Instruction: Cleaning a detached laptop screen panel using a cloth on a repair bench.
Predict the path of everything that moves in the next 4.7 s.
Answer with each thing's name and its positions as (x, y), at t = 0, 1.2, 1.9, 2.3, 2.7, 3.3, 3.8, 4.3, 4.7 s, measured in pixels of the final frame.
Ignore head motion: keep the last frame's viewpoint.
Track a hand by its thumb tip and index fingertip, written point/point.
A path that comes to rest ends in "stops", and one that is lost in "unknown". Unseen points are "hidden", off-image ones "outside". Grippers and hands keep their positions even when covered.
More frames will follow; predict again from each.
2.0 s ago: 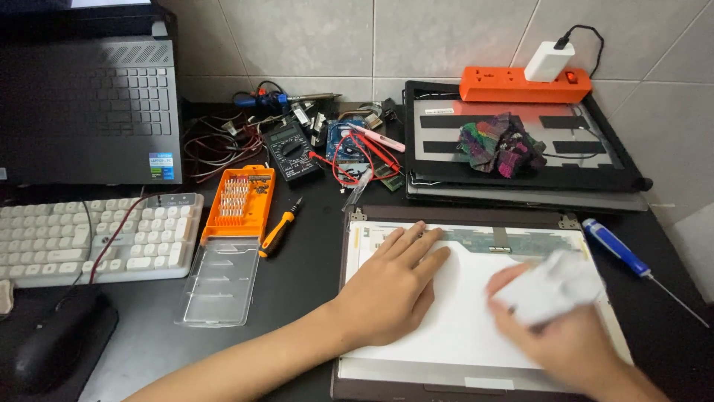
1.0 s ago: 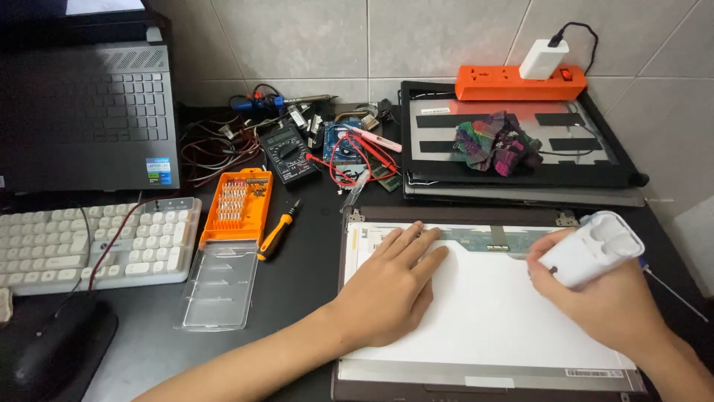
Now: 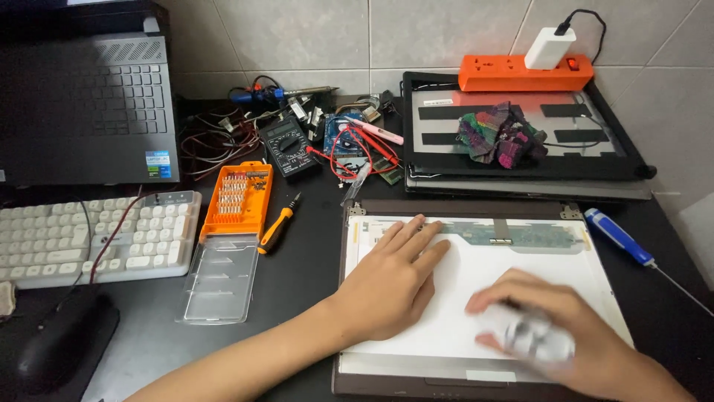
white plastic cleaning brush: (524, 333) (547, 274) (590, 230) (520, 311) (548, 256) (540, 273) (485, 320) (399, 257) (363, 246)
left hand: (428, 277)/(445, 246) (428, 278)/(445, 248) (428, 278)/(446, 249) (428, 278)/(445, 247) (428, 276)/(445, 246) (429, 278)/(447, 248) (477, 358)/(499, 298) (404, 275)/(409, 240) (401, 283)/(401, 254)
right hand: (479, 344)/(469, 316) (501, 290)/(494, 269) (536, 250)/(533, 241) (471, 332)/(460, 321) (502, 276)/(495, 269) (494, 291)/(493, 270) (450, 350)/(452, 340) (450, 347)/(449, 299) (452, 347)/(447, 311)

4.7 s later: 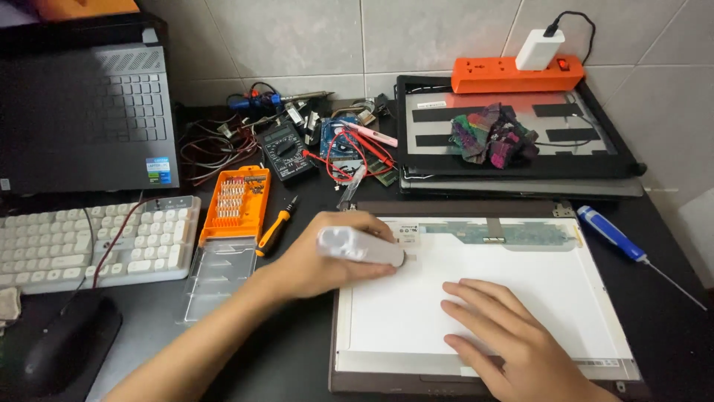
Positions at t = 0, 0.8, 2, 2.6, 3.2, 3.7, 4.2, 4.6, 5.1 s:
white plastic cleaning brush: (359, 247) (415, 247) (381, 294) (400, 316) (415, 303) (433, 319) (433, 298) (453, 327) (440, 285)
left hand: (396, 282)/(396, 254) (428, 292)/(422, 274) (372, 341)/(391, 324) (399, 358)/(423, 336) (420, 356)/(445, 332) (426, 352)/(438, 333) (432, 345)/(427, 323) (441, 349)/(444, 332) (445, 322)/(450, 308)

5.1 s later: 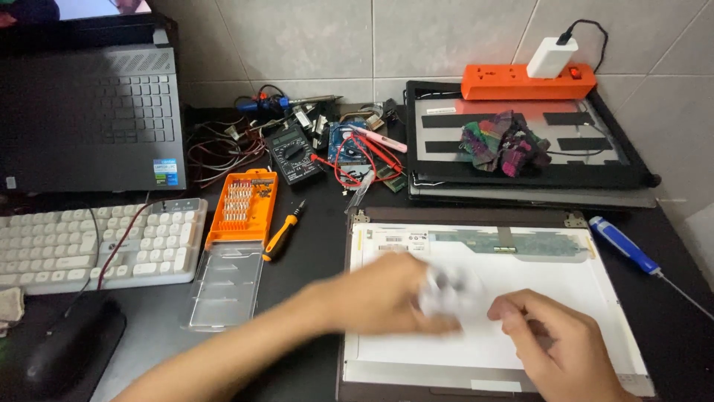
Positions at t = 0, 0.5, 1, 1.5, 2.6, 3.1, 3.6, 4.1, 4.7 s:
white plastic cleaning brush: (448, 293) (441, 272) (440, 272) (457, 310) (456, 328) (470, 384) (455, 322) (430, 267) (430, 269)
left hand: (453, 331)/(458, 317) (434, 288)/(449, 260) (449, 298)/(448, 281) (448, 320)/(459, 292) (464, 357)/(473, 328) (468, 386)/(486, 364) (445, 326)/(461, 304) (433, 290)/(428, 273) (436, 298)/(440, 275)

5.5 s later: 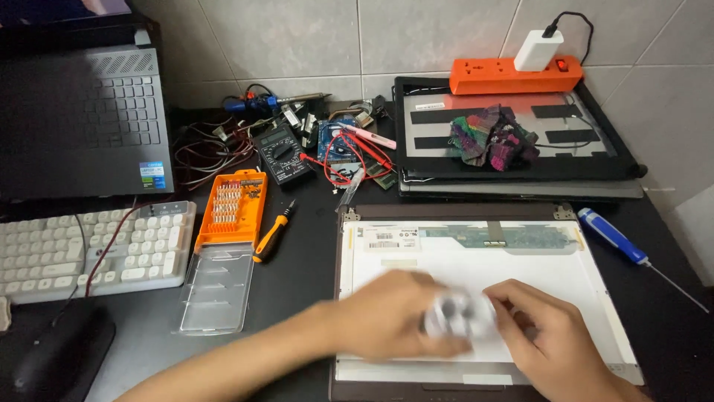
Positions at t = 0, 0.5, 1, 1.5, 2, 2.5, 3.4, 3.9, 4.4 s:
white plastic cleaning brush: (459, 316) (432, 278) (437, 276) (448, 301) (465, 348) (470, 353) (424, 253) (423, 254) (426, 266)
left hand: (465, 348)/(465, 328) (441, 299)/(436, 283) (445, 306)/(437, 288) (450, 349)/(436, 328) (459, 377)/(449, 353) (462, 389)/(445, 358) (436, 283)/(426, 268) (434, 281)/(422, 267) (435, 294)/(433, 275)

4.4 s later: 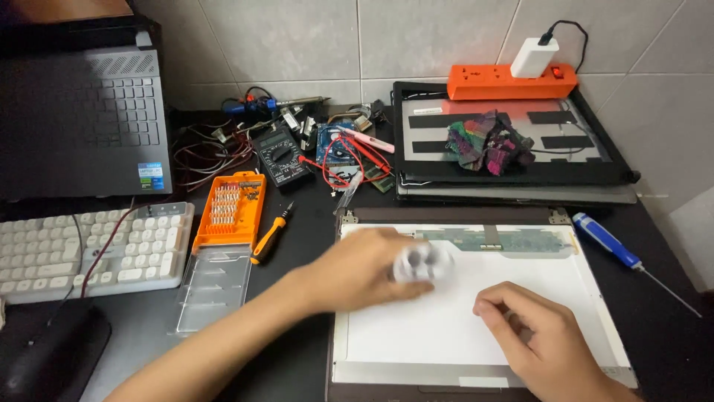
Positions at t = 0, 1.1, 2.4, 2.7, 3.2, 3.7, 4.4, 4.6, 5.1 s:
white plastic cleaning brush: (423, 266) (432, 290) (434, 290) (430, 287) (416, 250) (424, 267) (428, 271) (459, 332) (448, 325)
left hand: (432, 294)/(430, 275) (435, 331)/(431, 315) (434, 331)/(431, 309) (442, 312)/(441, 293) (429, 282)/(409, 268) (436, 313)/(393, 295) (416, 294)/(434, 262) (458, 360)/(464, 329) (440, 327)/(457, 304)

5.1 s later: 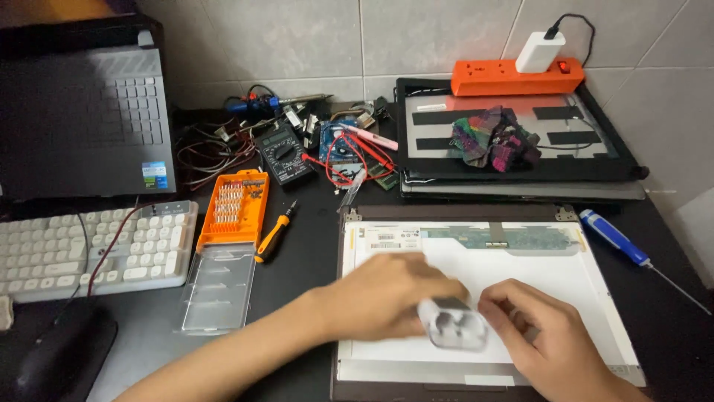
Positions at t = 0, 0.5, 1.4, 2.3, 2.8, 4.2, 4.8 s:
white plastic cleaning brush: (452, 324) (439, 297) (424, 270) (407, 250) (428, 292) (412, 263) (416, 244)
left hand: (443, 325)/(460, 302) (436, 313)/(448, 285) (433, 315)/(428, 297) (423, 285)/(420, 263) (437, 338)/(441, 315) (425, 306)/(417, 288) (436, 295)/(423, 287)

